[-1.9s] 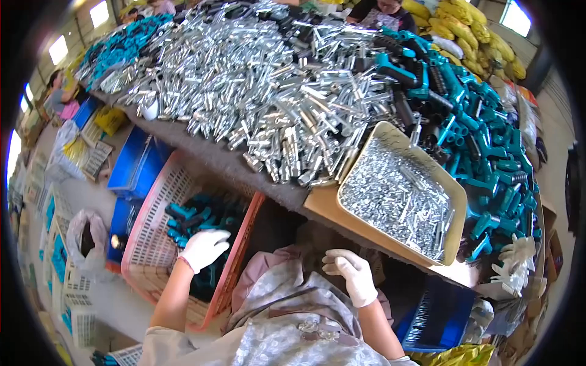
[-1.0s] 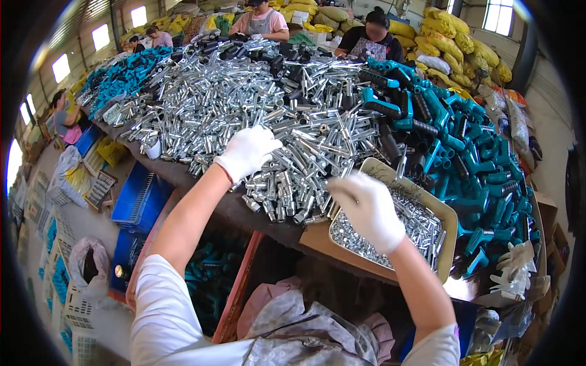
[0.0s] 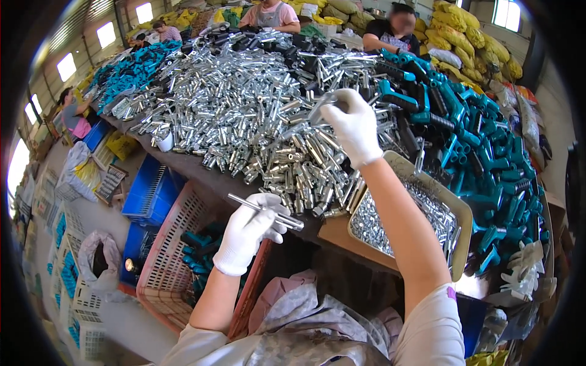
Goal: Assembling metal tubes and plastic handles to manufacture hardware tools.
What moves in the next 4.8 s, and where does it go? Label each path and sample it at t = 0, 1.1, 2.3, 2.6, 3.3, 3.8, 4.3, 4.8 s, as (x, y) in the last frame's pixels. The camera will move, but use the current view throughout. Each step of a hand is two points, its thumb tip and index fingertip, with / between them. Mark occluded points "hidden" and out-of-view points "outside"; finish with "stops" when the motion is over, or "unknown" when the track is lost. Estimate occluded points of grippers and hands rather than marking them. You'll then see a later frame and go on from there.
long steel barrel tube: (275, 218) (332, 293) (357, 314) (348, 318) (349, 312) (333, 302) (314, 289) (312, 295)
slotted steel sleeve: (320, 108) (329, 288) (371, 316) (361, 322) (360, 312) (352, 295) (342, 274) (342, 286)
short wide coil spring: hidden hidden hidden hidden hidden hidden (358, 265) (360, 281)
left hand: (268, 208)/(277, 201) (335, 302)/(345, 254) (352, 326)/(367, 305) (344, 326)/(353, 314) (345, 320)/(349, 308) (341, 317)/(343, 304) (327, 299)/(327, 275) (325, 303)/(329, 283)
right hand: (326, 107)/(329, 102) (388, 175)/(397, 178) (373, 322)/(375, 308) (402, 316)/(409, 304) (432, 285)/(431, 282) (452, 309)/(453, 307) (356, 311)/(350, 297) (351, 308)/(350, 303)

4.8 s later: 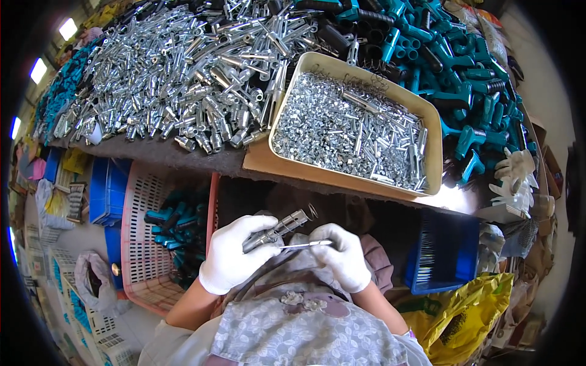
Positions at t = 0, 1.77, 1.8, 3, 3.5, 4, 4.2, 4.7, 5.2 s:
long steel barrel tube: (256, 241) (278, 245) (278, 244) (284, 244) (285, 254) (281, 252) (284, 261) (292, 276) hidden
slotted steel sleeve: (290, 222) (304, 237) (306, 238) (319, 234) (321, 243) (318, 242) (302, 259) hidden hidden
short wide coil spring: (311, 212) (325, 230) (325, 231) (339, 227) (341, 238) (334, 237) hidden hidden hidden
teal plastic tube housing: hidden hidden hidden (442, 102) (438, 109) (378, 219) (346, 249) (328, 271) (315, 272)
left hand: (275, 247)/(272, 222) (292, 253)/(290, 234) (292, 253)/(291, 235) (302, 252)/(302, 228) (305, 261)/(304, 237) (302, 261)/(299, 235) (301, 271)/(303, 248) (309, 292)/(316, 265) (326, 289)/(337, 258)
right hand: (313, 247)/(312, 240) (439, 92)/(436, 90) (440, 88)/(437, 87) (443, 110)/(440, 90) (445, 117)/(439, 102) (400, 213)/(403, 188) (357, 253)/(361, 235) (330, 283)/(335, 264) (321, 277)/(315, 249)

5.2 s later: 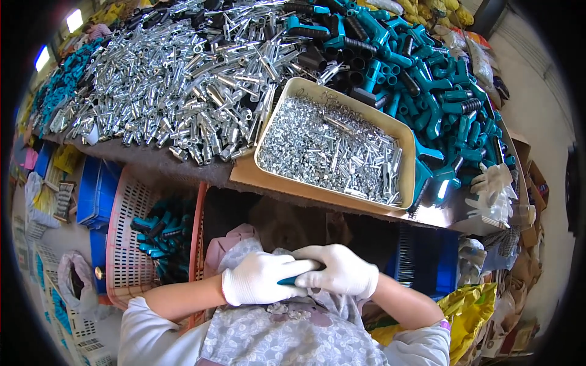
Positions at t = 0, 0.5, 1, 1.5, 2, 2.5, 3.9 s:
teal plastic tube housing: (293, 278) (294, 253) (279, 256) (289, 264) (290, 238) stops
left hand: (303, 296)/(313, 265) (289, 273)/(290, 241) (284, 270)/(285, 246) (286, 279)/(288, 257) (278, 256)/(281, 228) (275, 255)/(278, 228) (276, 259)/(278, 232)
right hand: (298, 282)/(293, 258) (315, 143)/(317, 144) (299, 258)/(297, 251) (299, 272)/(303, 259) (303, 159)/(309, 156) (327, 151)/(329, 151) (308, 160)/(311, 158)

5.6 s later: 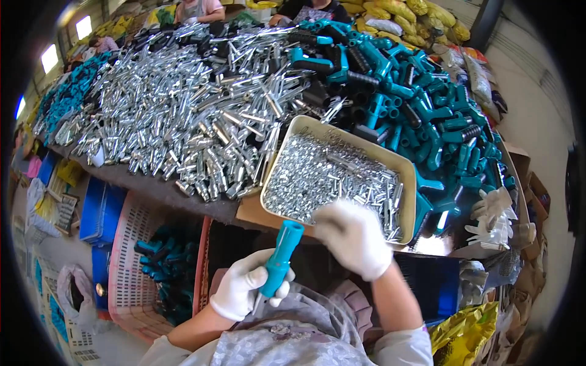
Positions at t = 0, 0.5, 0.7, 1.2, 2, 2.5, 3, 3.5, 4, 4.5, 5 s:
long steel barrel tube: (259, 304) (260, 303) (265, 309) (277, 323) hidden hidden hidden hidden hidden hidden hidden
teal plastic tube housing: (281, 258) (287, 260) (307, 273) (306, 291) (319, 301) (319, 301) (313, 299) (314, 296) (312, 298) (327, 292) (308, 290)
black grip sleeve: (368, 134) (393, 133) (363, 217) (334, 259) (329, 302) (329, 301) (320, 300) (321, 297) (332, 299) (336, 292) (315, 291)
long dark coil spring: hidden hidden hidden hidden hidden hidden (406, 217) (404, 191) (386, 233) (360, 281) (343, 278)
teal pistol-grip handle: (422, 209) (422, 209) (422, 209) (422, 209) (422, 209) (422, 209) (422, 209) (422, 209) (422, 209) (422, 207) (392, 274)
left hand: (266, 272)/(290, 256) (270, 268)/(289, 256) (293, 285)/(304, 270) (292, 293)/(308, 284) (323, 321)/(323, 285) (323, 320)/(326, 285) (318, 318)/(320, 283) (319, 316)/(319, 279) (321, 318)/(328, 282) (334, 313)/(332, 274) (314, 310)/(311, 274)
right hand: (318, 234)/(319, 221) (388, 145)/(394, 126) (381, 217)/(362, 192) (329, 275)/(339, 234) (422, 243)/(429, 237) (421, 238)/(428, 240) (405, 218)/(408, 213) (402, 194)/(406, 191) (343, 286)/(342, 273) (417, 216)/(437, 206) (404, 283)/(399, 255)

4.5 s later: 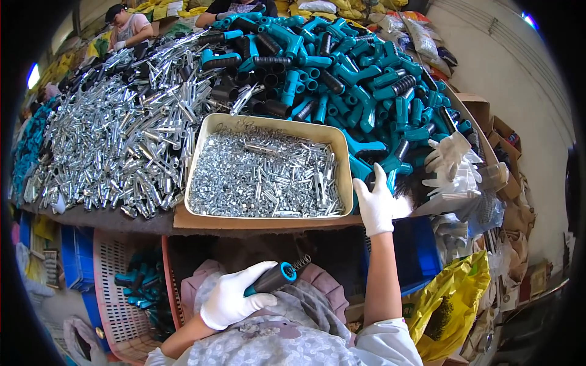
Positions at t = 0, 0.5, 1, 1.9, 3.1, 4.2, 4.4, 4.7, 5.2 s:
long steel barrel tube: hidden hidden hidden hidden hidden (236, 258) (234, 259) (226, 272) (228, 272)
teal plastic tube housing: (269, 280) (251, 282) (229, 298) (215, 287) (210, 289) (245, 279) (244, 279) (241, 288) (244, 288)
black grip sleeve: (272, 279) (254, 281) (239, 295) (222, 283) (215, 286) hidden hidden hidden hidden
long dark coil spring: (300, 263) (282, 263) hidden hidden hidden hidden hidden hidden hidden
teal pistol-grip handle: (361, 171) (333, 248) (294, 285) (275, 265) (252, 267) (257, 306) (260, 310) (266, 316) hidden
left hand: (281, 301)/(271, 262) (261, 301)/(251, 266) (239, 319)/(236, 282) (229, 303)/(220, 280) (228, 296)/(224, 284) (153, 201)/(143, 186) (148, 195)/(142, 186) (144, 193)/(140, 186) (137, 210)/(134, 206)
right hand: (355, 181)/(377, 166) (343, 255)/(337, 226) (294, 302)/(281, 279) (306, 255)/(278, 237) (266, 301)/(257, 282) (235, 289)/(229, 270) (234, 290)/(229, 270) (230, 298)/(227, 277) unknown

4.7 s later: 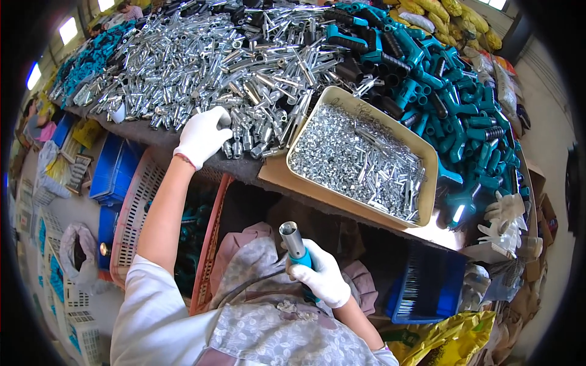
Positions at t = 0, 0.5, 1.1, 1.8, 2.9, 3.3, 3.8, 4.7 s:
long steel barrel tube: (292, 240) (294, 241) (297, 243) (302, 270) (305, 270) (308, 270) (305, 269) (365, 259)
teal plastic tube housing: (301, 261) (304, 261) (307, 262) (321, 275) (325, 279) (326, 278) (325, 278) (335, 268)
teal pistol-grip handle: (311, 296) hidden hidden hidden (373, 282) (373, 279) (370, 276) (273, 279)
short steel nozzle: hidden hidden (190, 144) (282, 262) (284, 261) (287, 258) (290, 261) (374, 256)
left hand: (227, 133)/(225, 124) (213, 146)/(210, 142) (197, 149)/(198, 135) (278, 266)/(291, 259) (284, 271)/(289, 260) (285, 270)/(292, 262) (288, 269)/(296, 260) (273, 280)/(285, 256)

